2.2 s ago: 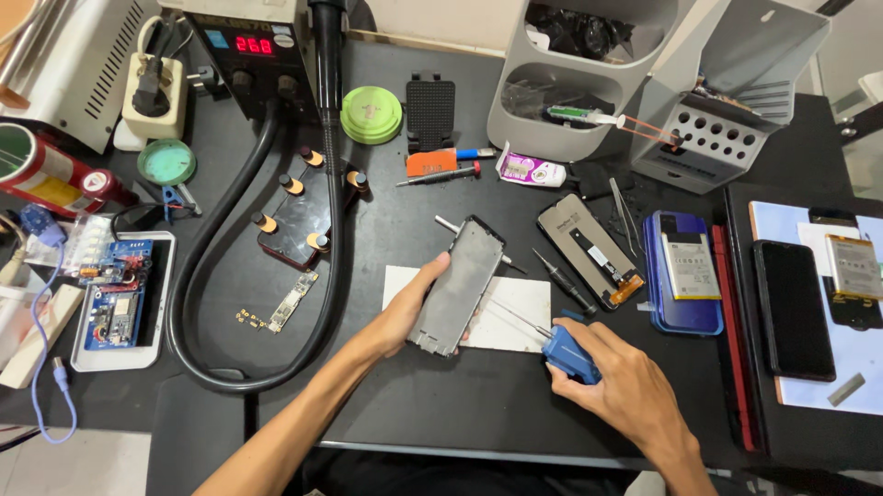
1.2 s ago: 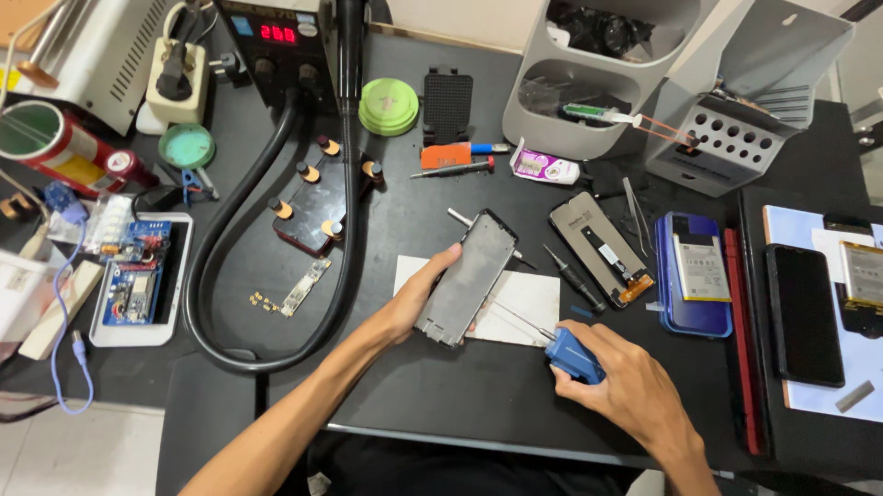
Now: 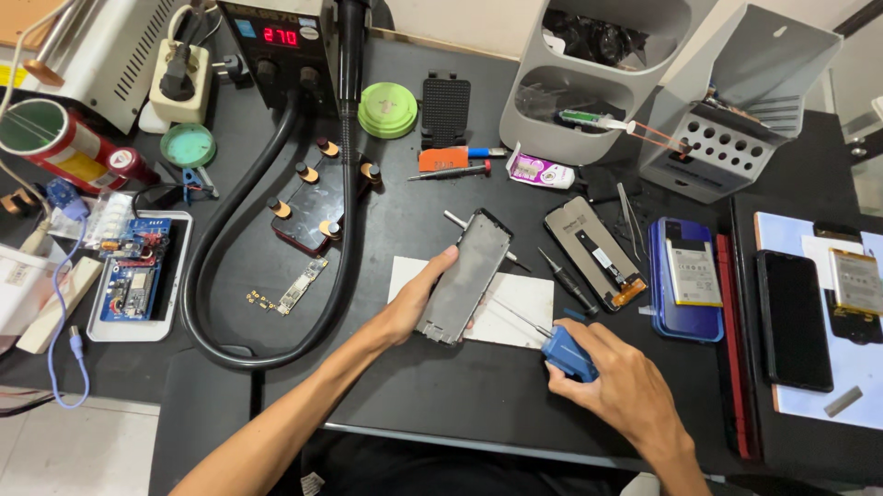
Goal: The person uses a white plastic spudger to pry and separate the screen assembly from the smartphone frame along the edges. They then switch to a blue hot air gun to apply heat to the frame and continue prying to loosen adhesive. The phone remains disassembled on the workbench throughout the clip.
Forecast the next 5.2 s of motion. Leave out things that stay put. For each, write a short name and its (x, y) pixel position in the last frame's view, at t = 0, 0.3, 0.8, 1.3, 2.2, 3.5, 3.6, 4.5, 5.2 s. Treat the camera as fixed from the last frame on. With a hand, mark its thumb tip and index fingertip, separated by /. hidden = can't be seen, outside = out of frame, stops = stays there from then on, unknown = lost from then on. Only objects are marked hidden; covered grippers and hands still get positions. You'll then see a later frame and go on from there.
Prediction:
gray smartphone frame: (464, 277) (461, 275) (459, 273) (456, 270) (451, 264) (434, 251) (431, 254) (415, 281) (419, 315)
blue electric tool with metal rod: (573, 355) (569, 359) (570, 356) (562, 366) (566, 362) (597, 346) (596, 346) hidden (616, 365)
thin white spudger: (487, 241) (487, 241) (487, 241) (487, 241) (487, 241) (487, 241) (487, 241) (490, 226) (545, 356)
left hand: (449, 250)/(481, 281) (444, 248)/(479, 281) (445, 244)/(480, 279) (437, 241)/(477, 270) (427, 236)/(476, 262) (449, 270)/(467, 263) (446, 274)/(465, 259) (419, 279)/(426, 243) (440, 309)/(416, 274)
right hand: (550, 369)/(560, 316) (545, 373)/(555, 319) (549, 371)/(558, 316) (543, 383)/(545, 327) (547, 379)/(551, 326) (575, 355)/(598, 311) (573, 355)/(600, 314) (508, 250)/(508, 231) (528, 338)/(526, 316)

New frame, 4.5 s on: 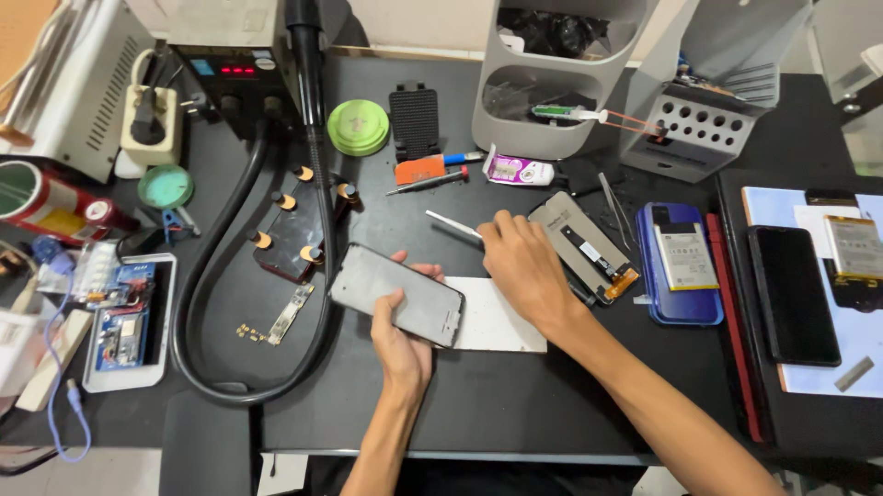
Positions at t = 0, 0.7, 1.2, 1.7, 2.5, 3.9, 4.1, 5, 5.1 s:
gray smartphone frame: (396, 295) (403, 328) (404, 333) (414, 352) (414, 351) (416, 354) (416, 353) (405, 316) (411, 301)
thin white spudger: (466, 230) (534, 356) (540, 376) (515, 389) (515, 394) (512, 371) (511, 367) (526, 378) (530, 380)
left hand: (399, 292)/(405, 254) (422, 320)/(397, 287) (425, 325)/(396, 292) (436, 332)/(405, 311) (437, 331)/(404, 309) (439, 334)/(407, 310) (438, 334)/(408, 310) (428, 314)/(435, 297) (434, 302)/(436, 289)
right hand: (488, 252)/(486, 233) (516, 340)/(512, 319) (512, 351)/(505, 336) (490, 368)/(499, 356) (489, 370)/(499, 364) (484, 346)/(492, 341) (487, 342)/(493, 336) (493, 365)/(498, 357) (492, 366)/(499, 358)

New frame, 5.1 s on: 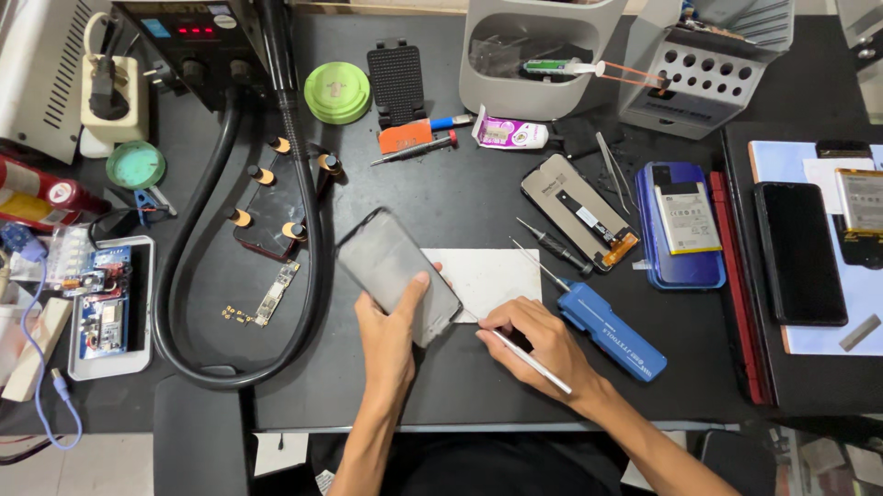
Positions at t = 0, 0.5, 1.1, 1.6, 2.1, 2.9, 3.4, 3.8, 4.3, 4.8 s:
gray smartphone frame: (399, 277) (405, 271) (402, 278) (407, 274) (409, 272) (411, 271) (413, 274) (414, 275) (423, 290) (425, 295)
thin white spudger: (521, 353) (523, 353) (511, 367) (505, 364) (509, 364) (509, 365) (500, 351) (545, 383) (522, 372) (526, 385)
left hand: (422, 277)/(424, 264) (426, 268)/(369, 241) (420, 275)/(365, 252) (420, 269)/(371, 240) (423, 268)/(377, 234) (426, 271)/(381, 236) (427, 275)/(385, 241) (427, 274)/(384, 242) (426, 269)/(393, 256) (425, 270)/(388, 252)
right hand: (484, 340)/(490, 331) (491, 332)/(499, 321) (484, 348)/(492, 336) (481, 344)/(490, 337) (481, 340)/(489, 333) (482, 339)/(490, 334) (478, 333)/(486, 326) (517, 357)/(527, 354) (498, 355)/(505, 342) (500, 365)/(509, 359)

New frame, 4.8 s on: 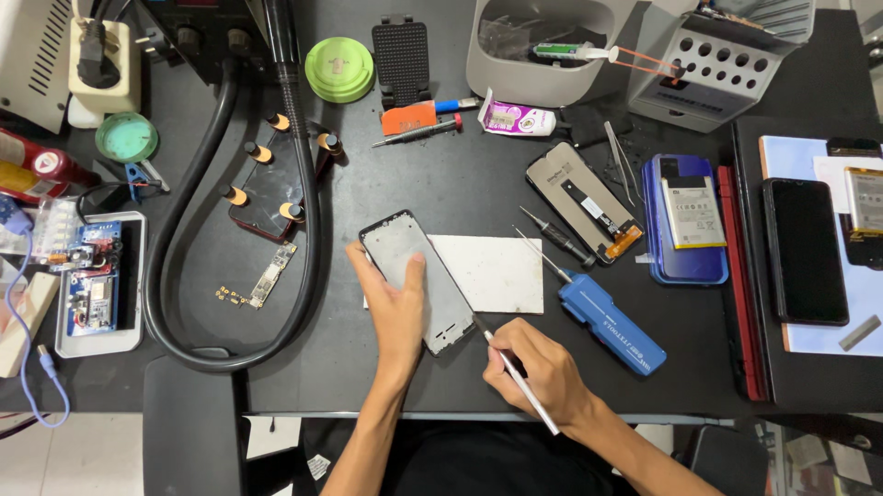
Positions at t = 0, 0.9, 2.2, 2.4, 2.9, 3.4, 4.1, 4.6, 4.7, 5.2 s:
thin white spudger: (516, 375) (509, 370) (504, 354) (517, 374) (500, 348) (500, 340) (518, 374) (513, 368) stops
right hand: (492, 354)/(501, 348) (487, 350)/(494, 340) (480, 333)/(487, 327) (492, 348)/(502, 344) (477, 325)/(480, 315) (474, 314)/(477, 306) (493, 351)/(498, 342) (487, 343)/(494, 335) (484, 338)/(491, 330) (490, 339)/(494, 328)

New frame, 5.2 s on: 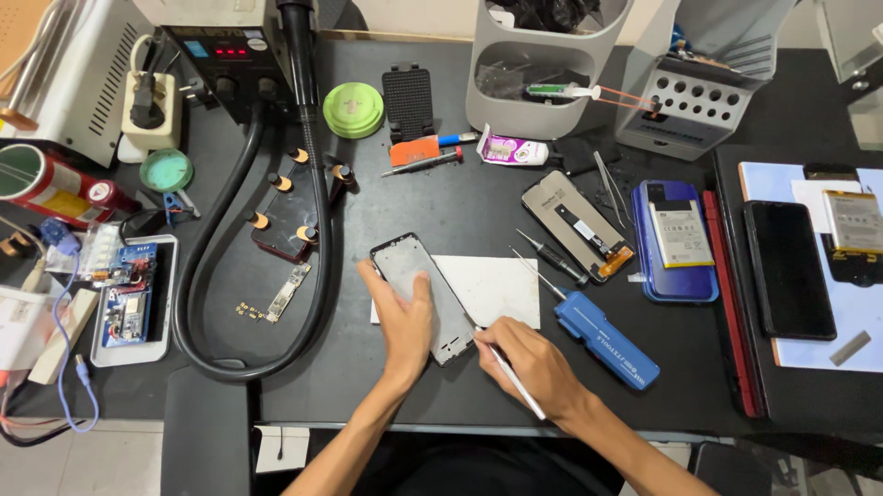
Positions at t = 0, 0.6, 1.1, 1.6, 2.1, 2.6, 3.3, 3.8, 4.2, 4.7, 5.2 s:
gray smartphone frame: (424, 298) (422, 229) (430, 237) (432, 228) (438, 236) (440, 241) (437, 238) (442, 254) (442, 256) (438, 252) (432, 245)
blue electric tool with metal rod: (604, 338) (604, 338) (597, 329) (582, 327) (598, 320) (623, 340) (581, 320) (570, 321) (563, 327) (545, 342) (532, 355)
thin white spudger: (506, 369) (503, 299) stops
left hand: (422, 276)/(381, 252) (396, 179)/(418, 179) (382, 178)/(445, 183) (409, 175)/(454, 185) (432, 188)/(465, 201) (436, 191)/(470, 213) (430, 185)/(468, 208) (454, 207)/(478, 233) (454, 206)/(478, 237) (447, 199)/(472, 226) (435, 189)/(467, 217)
right hand: (484, 350)/(488, 338) (521, 321)/(496, 281) (549, 320)/(548, 275) (559, 336)/(585, 289) (574, 326)/(590, 292) (644, 302)/(592, 292) (557, 333)/(562, 290) (546, 334)/(560, 284) (539, 340)/(552, 291) (527, 360)/(529, 307) (516, 375)/(516, 318)

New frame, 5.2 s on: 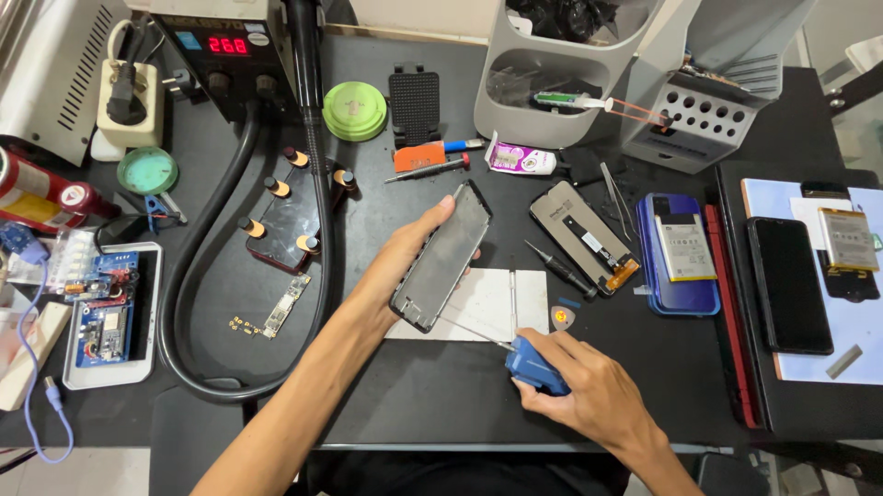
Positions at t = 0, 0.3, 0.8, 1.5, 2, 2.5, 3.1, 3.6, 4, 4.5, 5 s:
gray smartphone frame: (441, 256) (439, 250) (441, 250) (483, 216) (441, 227) (453, 233) (449, 227) (448, 228) (443, 222) (444, 224) (441, 230)
blue electric tool with metal rod: (539, 366) (534, 370) (540, 363) (602, 336) (566, 349) (556, 357) (553, 359) (548, 361) (551, 359) (544, 375) (515, 397)
left hand: (448, 200)/(476, 227) (441, 198)/(468, 224) (442, 200)/(470, 222) (468, 223)/(479, 187) (415, 192)/(464, 217) (439, 204)/(468, 224) (426, 199)/(465, 224) (428, 203)/(462, 223) (415, 199)/(464, 217) (402, 208)/(468, 213) (402, 218)/(470, 217)
right hand: (523, 387)/(524, 330) (519, 393)/(518, 335) (525, 384)/(527, 327) (571, 340)/(602, 293) (543, 365)/(555, 310) (538, 378)/(538, 318) (537, 378)/(542, 321) (533, 381)/(536, 323) (533, 378)/(540, 322) (522, 394)/(529, 340) (494, 418)/(492, 370)

